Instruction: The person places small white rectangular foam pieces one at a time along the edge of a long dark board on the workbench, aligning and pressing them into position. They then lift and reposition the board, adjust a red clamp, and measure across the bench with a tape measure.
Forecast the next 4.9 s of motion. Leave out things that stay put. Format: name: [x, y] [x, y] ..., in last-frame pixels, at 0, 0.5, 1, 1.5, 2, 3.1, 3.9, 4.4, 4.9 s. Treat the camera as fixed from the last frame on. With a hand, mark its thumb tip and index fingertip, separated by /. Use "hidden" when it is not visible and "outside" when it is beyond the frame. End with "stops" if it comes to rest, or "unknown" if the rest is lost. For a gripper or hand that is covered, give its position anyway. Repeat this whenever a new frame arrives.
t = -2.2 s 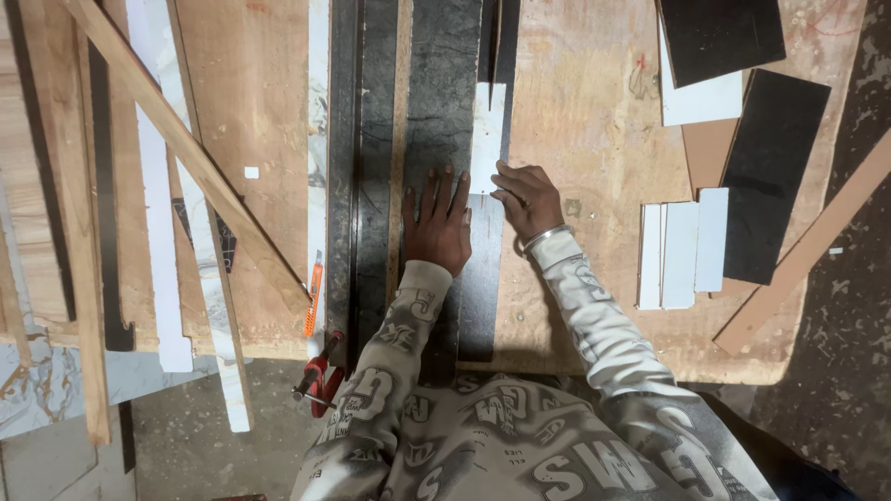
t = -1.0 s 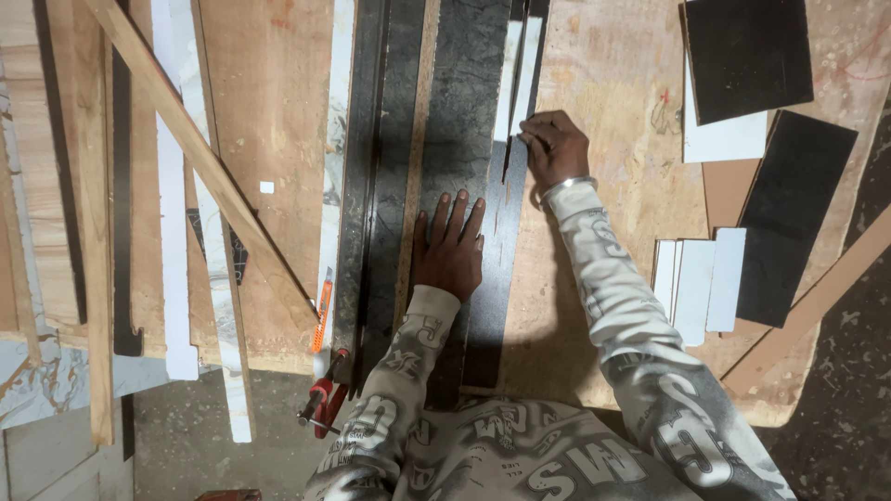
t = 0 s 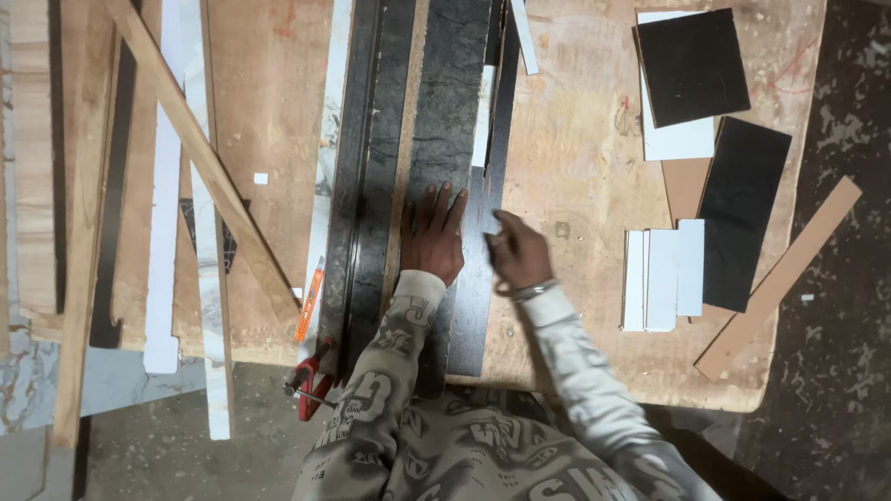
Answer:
small white laminate piece: [483, 117] [477, 184] [509, 201] hidden hidden hidden hidden hidden hidden
small white laminate piece: [663, 278] [663, 278] [663, 278] [664, 259] [654, 268] [485, 217] [485, 206] [484, 201] [484, 188]
right hand: [494, 234]/[499, 209] [472, 245]/[475, 238] [522, 235]/[528, 234] [630, 245]/[685, 228] [640, 288]/[687, 275] [482, 273]/[482, 254] [489, 263]/[489, 245] [489, 257]/[487, 237] [491, 242]/[494, 225]

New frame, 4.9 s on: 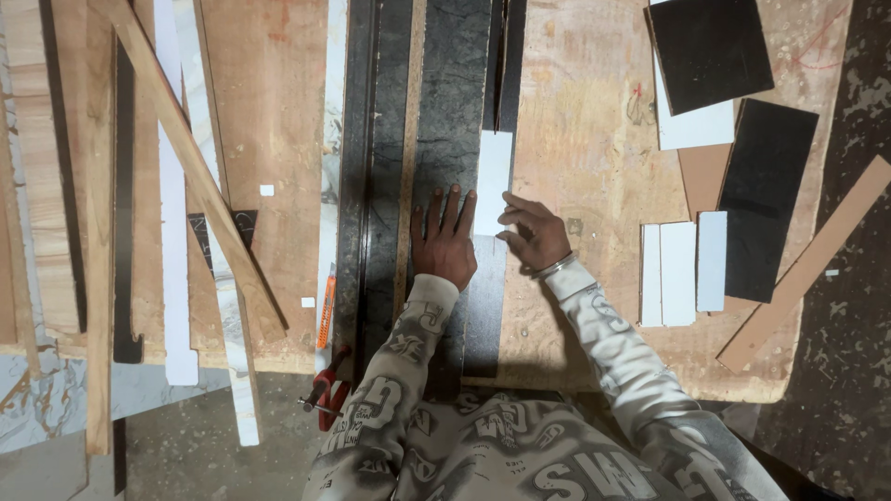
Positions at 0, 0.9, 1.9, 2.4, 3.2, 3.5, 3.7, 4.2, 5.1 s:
small white laminate piece: [493, 182] [499, 125] [488, 134] [484, 158] [504, 216] [584, 55] hidden hidden hidden
small white laminate piece: [678, 273] [678, 273] [678, 273] [678, 273] [678, 273] [678, 273] [678, 273] [657, 262] [490, 225]
right hand: [502, 237]/[504, 220] [509, 171]/[508, 168] [764, 61]/[707, 23] [480, 229]/[482, 204] [519, 253]/[525, 257] [597, 136]/[623, 110] [612, 195]/[654, 173] [619, 287]/[669, 276] [483, 262]/[516, 230]

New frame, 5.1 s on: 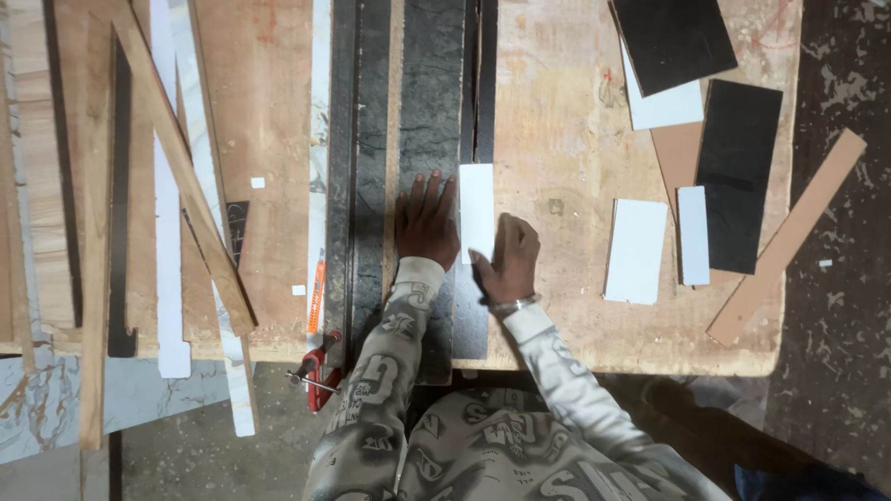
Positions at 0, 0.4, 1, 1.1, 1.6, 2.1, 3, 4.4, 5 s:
small white laminate piece: [476, 213] [476, 210] [478, 173] [478, 168] [479, 144] [480, 98] [465, 114] hidden hidden
left hand: [445, 219]/[451, 177] [446, 220]/[453, 180] [450, 229]/[454, 186] [449, 230]/[455, 185] [451, 237]/[455, 190] [451, 236]/[457, 192] [448, 230]/[454, 184] [443, 218]/[449, 176] [441, 220]/[449, 178]
right hand: [472, 252]/[503, 219] [480, 265]/[495, 225] [484, 226]/[496, 197] [486, 222]/[495, 193] [488, 196]/[494, 162] [492, 149]/[494, 122] [484, 166]/[502, 148] [598, 270]/[662, 260] [673, 246]/[704, 241]

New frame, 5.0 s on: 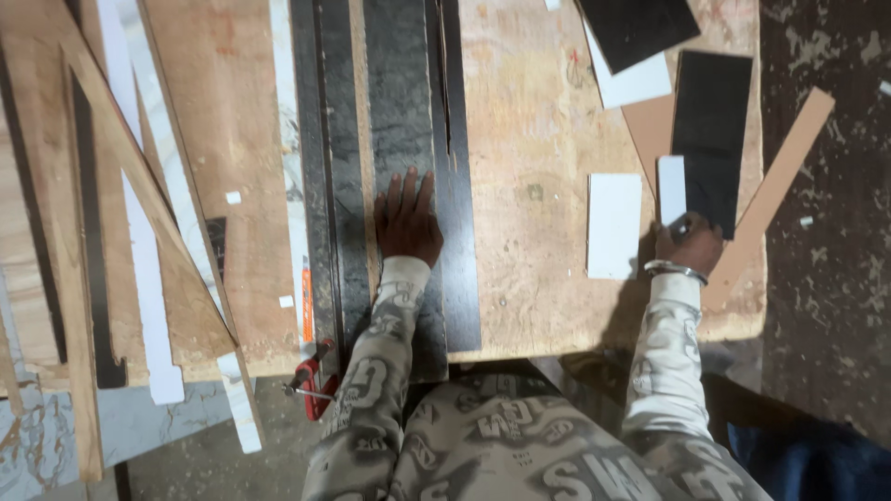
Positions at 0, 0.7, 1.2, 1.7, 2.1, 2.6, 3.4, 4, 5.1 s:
bluish-white laminate piece: [672, 195] [463, 195] [454, 199] [452, 168] [451, 144] [447, 109] [500, 250] [499, 229] hidden
wide white laminate piece: [614, 225] [614, 225] [614, 225] [614, 225] [614, 225] [614, 225] [614, 225] [614, 225] [604, 199]
left hand: [425, 217]/[427, 174] [428, 215]/[430, 174] [429, 220]/[431, 178] [432, 227]/[431, 181] [432, 229]/[432, 183] [431, 231]/[432, 186] [435, 232]/[436, 187] [428, 218]/[429, 174] [427, 218]/[428, 178]
right hand: [655, 219]/[685, 211] [476, 214]/[477, 203] [464, 256]/[466, 215] [465, 221]/[462, 205] [467, 197]/[459, 181] [463, 159]/[456, 145] [513, 56]/[513, 55] [511, 253]/[522, 246] [626, 217]/[611, 205]

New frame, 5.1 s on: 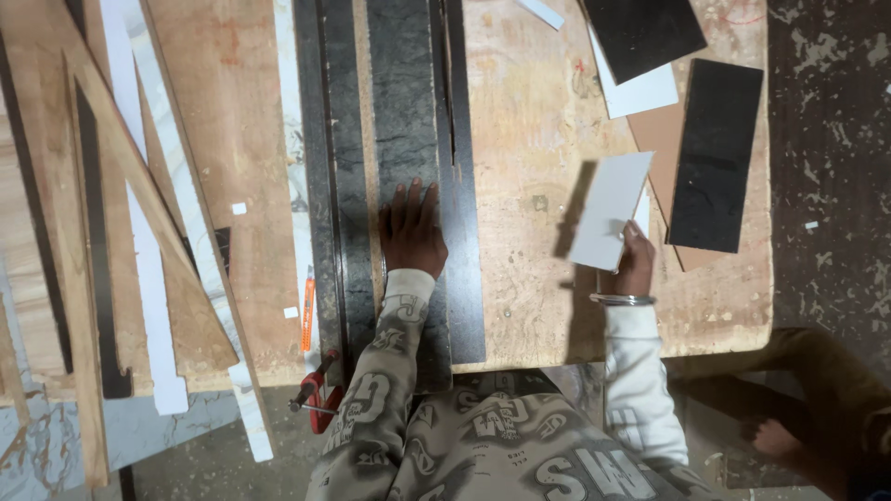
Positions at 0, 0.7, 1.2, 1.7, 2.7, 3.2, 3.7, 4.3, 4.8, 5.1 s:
wide white laminate piece: [610, 210] [488, 203] [487, 254] [475, 234] [469, 162] [464, 95] [481, 53] [511, 242] [507, 267] [533, 249]
thin white laminate strip: hidden hidden hidden hidden hidden hidden [454, 169] [454, 169] [463, 197] [556, 183]
right hand: [631, 227]/[616, 213] [524, 223]/[522, 217] [496, 272]/[517, 248] [487, 238]/[505, 230] [480, 220]/[482, 187] [471, 150]/[473, 117] [488, 99]/[499, 84] [505, 252]/[533, 236] [515, 252]/[518, 249] [541, 244]/[545, 236]

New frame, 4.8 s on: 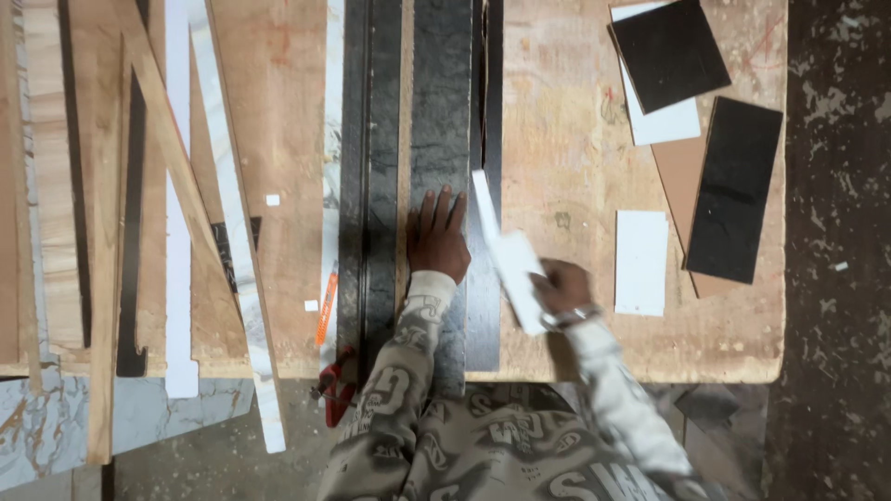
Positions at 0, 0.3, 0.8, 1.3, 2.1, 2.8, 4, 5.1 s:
wide white laminate piece: [522, 281] [550, 265] [491, 233] [486, 220] [487, 195] [489, 114] [532, 146] [491, 184]
thin white laminate strip: [486, 209] [583, 198] stops
left hand: [456, 234]/[462, 194] [454, 235]/[461, 195] [457, 235]/[462, 196] [456, 241]/[461, 203] [453, 251]/[460, 208] [455, 252]/[462, 210] [457, 238]/[462, 195] [458, 236]/[461, 196]
right hand: [530, 268]/[533, 266] [557, 262]/[561, 255] [493, 282]/[502, 240] [495, 268]/[496, 235] [497, 244]/[494, 218] [494, 161]/[495, 143] [523, 170]/[535, 178] [497, 217]/[506, 209]

